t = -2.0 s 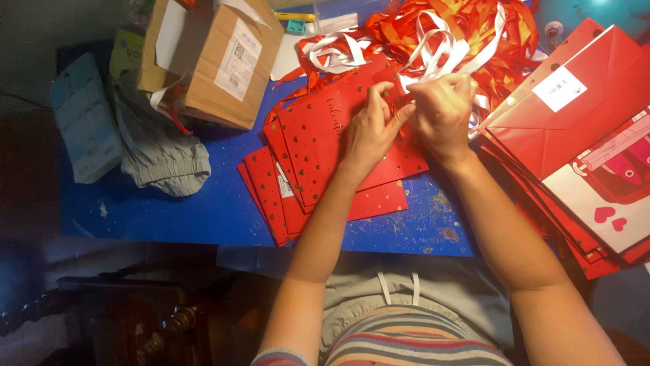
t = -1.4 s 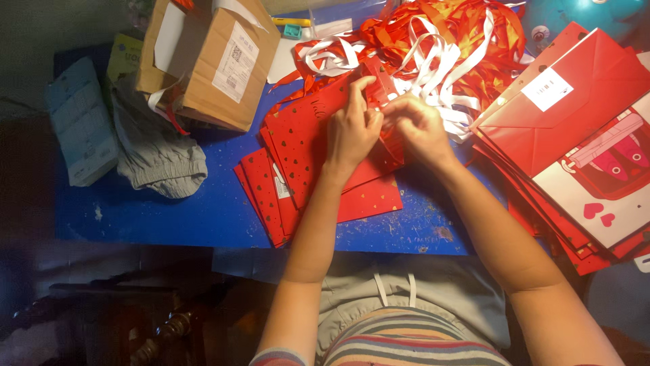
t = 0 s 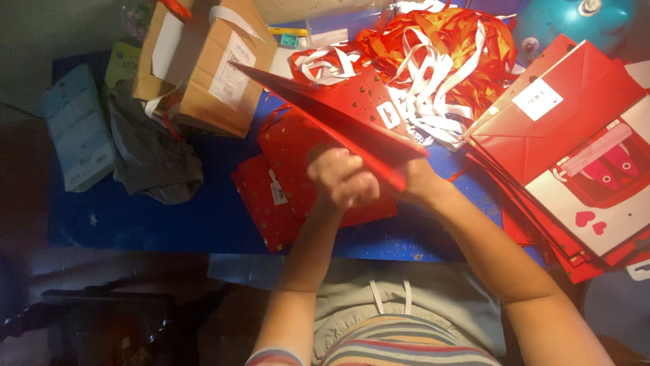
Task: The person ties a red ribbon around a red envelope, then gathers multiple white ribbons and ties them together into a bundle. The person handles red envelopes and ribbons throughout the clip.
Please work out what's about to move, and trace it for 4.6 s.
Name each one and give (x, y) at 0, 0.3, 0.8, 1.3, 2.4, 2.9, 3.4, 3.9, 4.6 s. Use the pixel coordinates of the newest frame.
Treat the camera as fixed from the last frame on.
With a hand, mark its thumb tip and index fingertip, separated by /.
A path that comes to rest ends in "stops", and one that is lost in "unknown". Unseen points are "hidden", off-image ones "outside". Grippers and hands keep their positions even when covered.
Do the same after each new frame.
red Valentine gift bag with gold hearts: (333, 122) (357, 120) (407, 116) (399, 136) (408, 137) (409, 125) (408, 121) (389, 142) (378, 154)
bunch of white ribbons: (432, 91) (432, 91) (432, 91) (432, 91) (432, 91) (521, 71) (516, 67) (496, 95) (477, 108)
left hand: (373, 174)/(370, 179) (431, 164)/(436, 170) (446, 96)/(441, 93) (445, 126)/(431, 100) (433, 113)/(437, 99) (432, 106)/(435, 93) (464, 126)/(460, 88) (439, 148)/(431, 115) (423, 118)/(421, 116)
right hand: (377, 168)/(365, 150) (416, 153)/(415, 141) (448, 130)/(437, 108) (452, 120)/(451, 119) (468, 97)/(468, 90) (475, 84)/(479, 83) (485, 79)/(486, 66) (458, 102)/(459, 101) (432, 96)/(430, 93)

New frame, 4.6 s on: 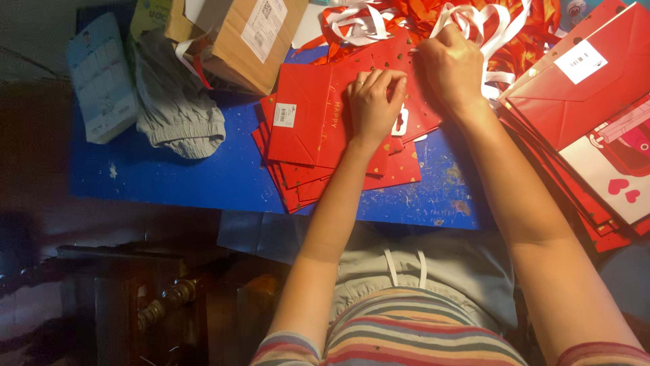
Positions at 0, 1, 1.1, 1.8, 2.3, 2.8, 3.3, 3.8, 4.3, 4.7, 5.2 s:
red Valentine gift bag with gold hearts: (333, 118) (307, 134) stops
bunch of white ribbons: (472, 33) (445, 61) (450, 62) (443, 64) (416, 66) (366, 91) (397, 132) (388, 145) (375, 139) (388, 115) (376, 108)
left hand: (404, 77)/(402, 74) (422, 43)/(417, 39) (440, 57)/(438, 54) (444, 62)/(456, 60) (405, 52)/(418, 60) (309, 45)/(316, 42) (433, 71)/(430, 65) (409, 90)/(404, 84) (395, 62)/(401, 73) (391, 50)/(403, 61) (351, 61)/(359, 90)
right hand: (419, 47)/(417, 43) (440, 42)/(430, 47) (447, 44)/(438, 43) (443, 59)/(433, 55) (428, 76)/(408, 56) (404, 132)/(396, 136) (447, 65)/(446, 45) (445, 72)/(437, 68) (411, 82)/(420, 78) (408, 78)/(414, 78) (451, 59)/(436, 73)

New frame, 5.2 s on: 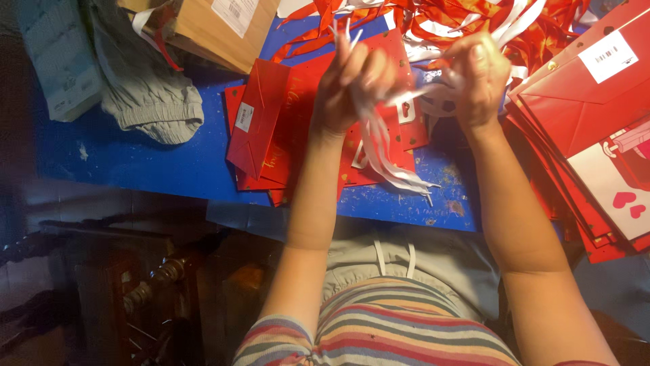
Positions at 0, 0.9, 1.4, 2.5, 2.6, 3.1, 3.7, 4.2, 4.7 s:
bunch of white ribbons: (373, 127) (396, 129) (397, 106) (382, 137) (381, 137) (387, 143) (385, 142) (391, 145) (392, 139)
left hand: (342, 45)/(351, 84) (416, 62)/(425, 73) (350, 54)/(373, 78) (371, 44)/(384, 66) (372, 44)/(388, 65) (424, 79)/(427, 79) (397, 58)/(411, 66) (398, 60)/(425, 62) (381, 50)/(411, 43)
right hand: (475, 47)/(452, 62) (439, 58)/(445, 40) (391, 118)/(385, 104) (453, 59)/(459, 67) (459, 58)/(467, 62) (432, 68)/(444, 77) (424, 70)/(434, 52) (436, 70)/(439, 68) (427, 72)/(436, 64)

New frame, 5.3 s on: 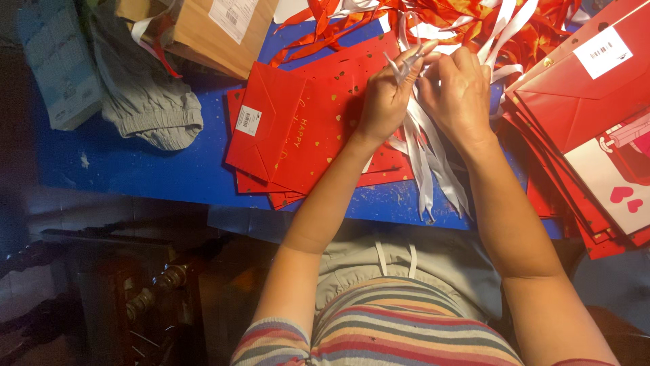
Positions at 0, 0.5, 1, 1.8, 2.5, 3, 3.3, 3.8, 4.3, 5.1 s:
bunch of white ribbons: (418, 132) (422, 133) (387, 136) (392, 136) (386, 134) (380, 138) (391, 134) (408, 132) (388, 117) (399, 113)
left hand: (421, 63)/(431, 43) (417, 82)/(432, 57) (384, 45)/(405, 51) (399, 51)/(418, 65) (392, 56)/(404, 68) (385, 58)/(391, 70) (388, 46)/(407, 56) (432, 64)/(445, 62) (355, 45)/(373, 55) (370, 36)/(387, 38)
right hand: (423, 79)/(432, 71) (446, 55)/(449, 48) (434, 70)/(443, 50) (417, 84)/(418, 82) (442, 69)/(441, 58) (452, 47)/(453, 31) (448, 54)/(451, 46) (431, 62)/(438, 53) (453, 46)/(485, 14) (414, 79)/(419, 53)

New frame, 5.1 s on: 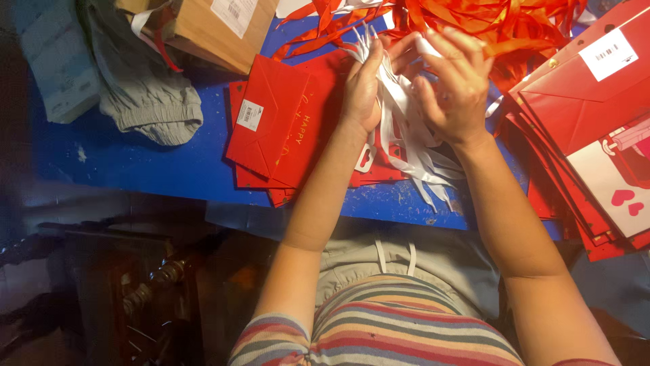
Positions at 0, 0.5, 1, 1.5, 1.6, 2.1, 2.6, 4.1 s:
bunch of white ribbons: (401, 114) (397, 113) (399, 111) (391, 120) (393, 120) (392, 120) (393, 122) (327, 117)
tangled pile of red ribbons: (485, 22) (485, 22) (485, 22) (498, 21) (504, 17) (503, 24) (503, 24) (498, 21)
left hand: (374, 35)/(391, 37) (379, 33)/(403, 21) (364, 36)/(384, 36) (356, 33)/(375, 41) (357, 30)/(378, 39) (368, 30)/(393, 35) (367, 30)/(391, 39) (244, 50)/(257, 86)
right hand: (418, 80)/(423, 53) (400, 104)/(402, 62) (416, 97)/(415, 73) (444, 54)/(454, 27) (456, 56)/(477, 18) (404, 84)/(405, 57) (406, 84)/(409, 55) (448, 54)/(443, 45)

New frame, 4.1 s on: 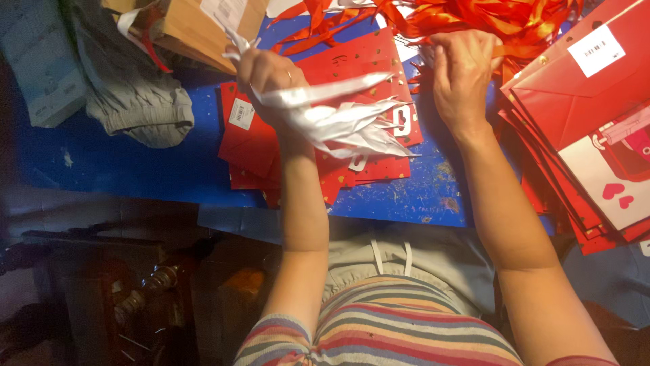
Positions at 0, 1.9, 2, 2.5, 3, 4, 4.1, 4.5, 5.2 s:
bunch of white ribbons: (320, 117) (330, 120) (331, 119) (337, 125) (360, 113) (372, 108) (371, 108) (372, 103) (363, 101)
tangled pile of red ribbons: (487, 18) hidden (425, 34) (480, 36) (464, 23) stops
left hand: (234, 50)/(248, 86) (304, 11)/(336, 45) (302, 11)/(334, 45) (301, 24)/(327, 55) (368, 39)/(391, 44) (358, 28)/(368, 47) (359, 25)/(366, 54) (377, 32)/(392, 30) (345, 17)/(370, 7)

